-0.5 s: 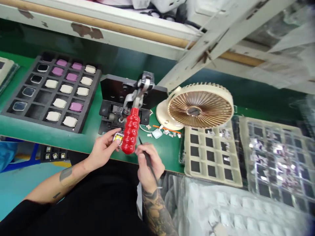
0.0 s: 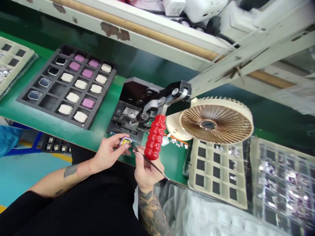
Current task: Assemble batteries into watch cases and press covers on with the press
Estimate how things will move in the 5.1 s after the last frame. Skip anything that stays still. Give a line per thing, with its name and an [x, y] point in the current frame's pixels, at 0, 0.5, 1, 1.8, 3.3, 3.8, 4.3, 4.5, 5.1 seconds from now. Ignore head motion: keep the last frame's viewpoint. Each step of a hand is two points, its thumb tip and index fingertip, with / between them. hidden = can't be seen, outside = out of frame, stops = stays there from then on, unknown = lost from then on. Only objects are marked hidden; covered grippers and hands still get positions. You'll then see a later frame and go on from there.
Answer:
purple watch case with battery: [126, 142] [126, 144] [126, 141] [129, 144] hidden [143, 158] hidden hidden hidden
black tweezers: [150, 162] [150, 153] [159, 161] [205, 116] [166, 152] stops
stack of clear trays of watch covers: [207, 216] [207, 216] [207, 216] [207, 216] [207, 216] [207, 216] outside outside outside
right hand: [136, 153]/[137, 150] [138, 147]/[137, 146] [148, 155]/[151, 153] [202, 117]/[198, 116] outside outside unknown

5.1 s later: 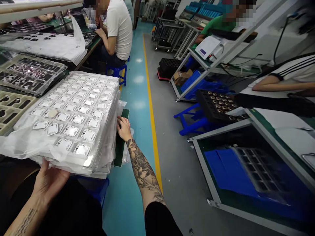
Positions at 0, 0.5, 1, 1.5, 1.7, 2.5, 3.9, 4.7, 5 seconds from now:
right hand: [117, 123]/[115, 118] [115, 130]/[115, 117] [114, 126]/[114, 117] [114, 125]/[115, 115] [116, 124]/[116, 114] [114, 122]/[113, 119] outside outside outside

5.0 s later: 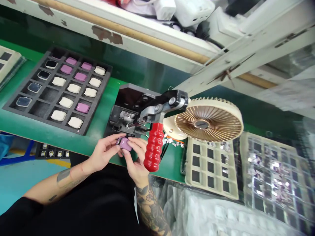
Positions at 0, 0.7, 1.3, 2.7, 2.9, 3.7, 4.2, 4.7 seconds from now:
purple watch case with battery: [121, 142] [125, 147] [113, 136] hidden hidden [128, 152] [132, 151] [129, 148]
purple watch back cover: [126, 144] [125, 145] [113, 134] hidden hidden [129, 152] [132, 150] [129, 147]
press lever with red handle: [154, 147] [154, 147] hidden [125, 134] [132, 128] [159, 143] stops
left hand: [123, 145]/[126, 135] [122, 148]/[128, 142] [111, 135]/[114, 128] unknown

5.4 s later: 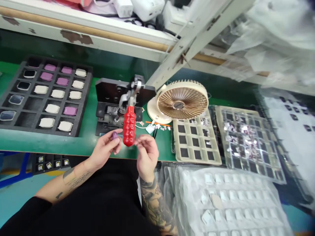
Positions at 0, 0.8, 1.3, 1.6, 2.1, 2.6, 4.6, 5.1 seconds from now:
purple watch case with battery: [115, 136] [89, 144] [96, 146] [98, 146] [99, 139] [96, 138] [110, 124] hidden
purple watch back cover: [115, 135] [89, 143] [95, 146] [97, 145] [99, 139] [96, 138] [109, 124] hidden
press lever with red handle: [129, 127] [129, 127] [129, 127] [129, 127] [135, 125] [203, 24] hidden [124, 132]
left hand: [120, 140]/[122, 132] [100, 147]/[100, 141] [112, 146]/[112, 142] [112, 142]/[112, 142] [103, 145]/[105, 130] [99, 143]/[100, 131] [29, 106]/[32, 101] unknown
right hand: [139, 143]/[139, 142] [112, 137]/[111, 135] [108, 142]/[109, 146] [110, 142]/[109, 146] [132, 144]/[146, 132] [121, 122]/[122, 117] unknown

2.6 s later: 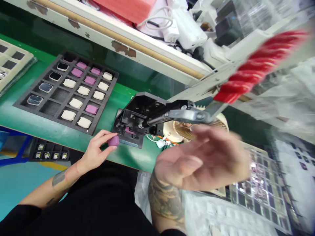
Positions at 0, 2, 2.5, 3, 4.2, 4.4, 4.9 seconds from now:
purple watch case with battery: [113, 141] [127, 130] hidden hidden hidden hidden hidden
purple watch back cover: [113, 140] [127, 130] hidden hidden hidden hidden hidden
black tweezers: [161, 159] [161, 159] [161, 159] [174, 158] [166, 169] [163, 164] [161, 164]
press lever with red handle: [261, 66] hidden [147, 143] stops
light watch case with battery: [34, 100] [34, 100] hidden hidden hidden [143, 148] [141, 149]
left hand: [115, 146]/[118, 135] [56, 94]/[59, 90] unknown

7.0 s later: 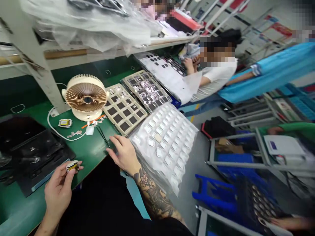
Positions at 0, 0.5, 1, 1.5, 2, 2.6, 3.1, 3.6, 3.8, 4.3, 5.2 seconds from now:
light watch case with battery: [72, 167] [78, 162] [76, 160] [69, 161] [69, 162] [59, 175] [48, 181] [50, 179] [58, 175] [90, 167] [79, 163]
beige watch back cover: [158, 138] [159, 139] [128, 145] [77, 155] [70, 159] [60, 172] [49, 178] [52, 176] [59, 172] [90, 166] [79, 161]
left hand: [75, 167]/[74, 161] [82, 163]/[81, 159] [79, 161]/[76, 150] [70, 164]/[68, 155] [63, 169]/[64, 157] [55, 179]/[59, 169] [42, 184]/[51, 175] [42, 178]/[55, 172] [52, 176]/[59, 170] [88, 169]/[90, 167] [80, 165]/[79, 159]
right hand: [110, 148]/[111, 137] [160, 140]/[159, 134] unknown

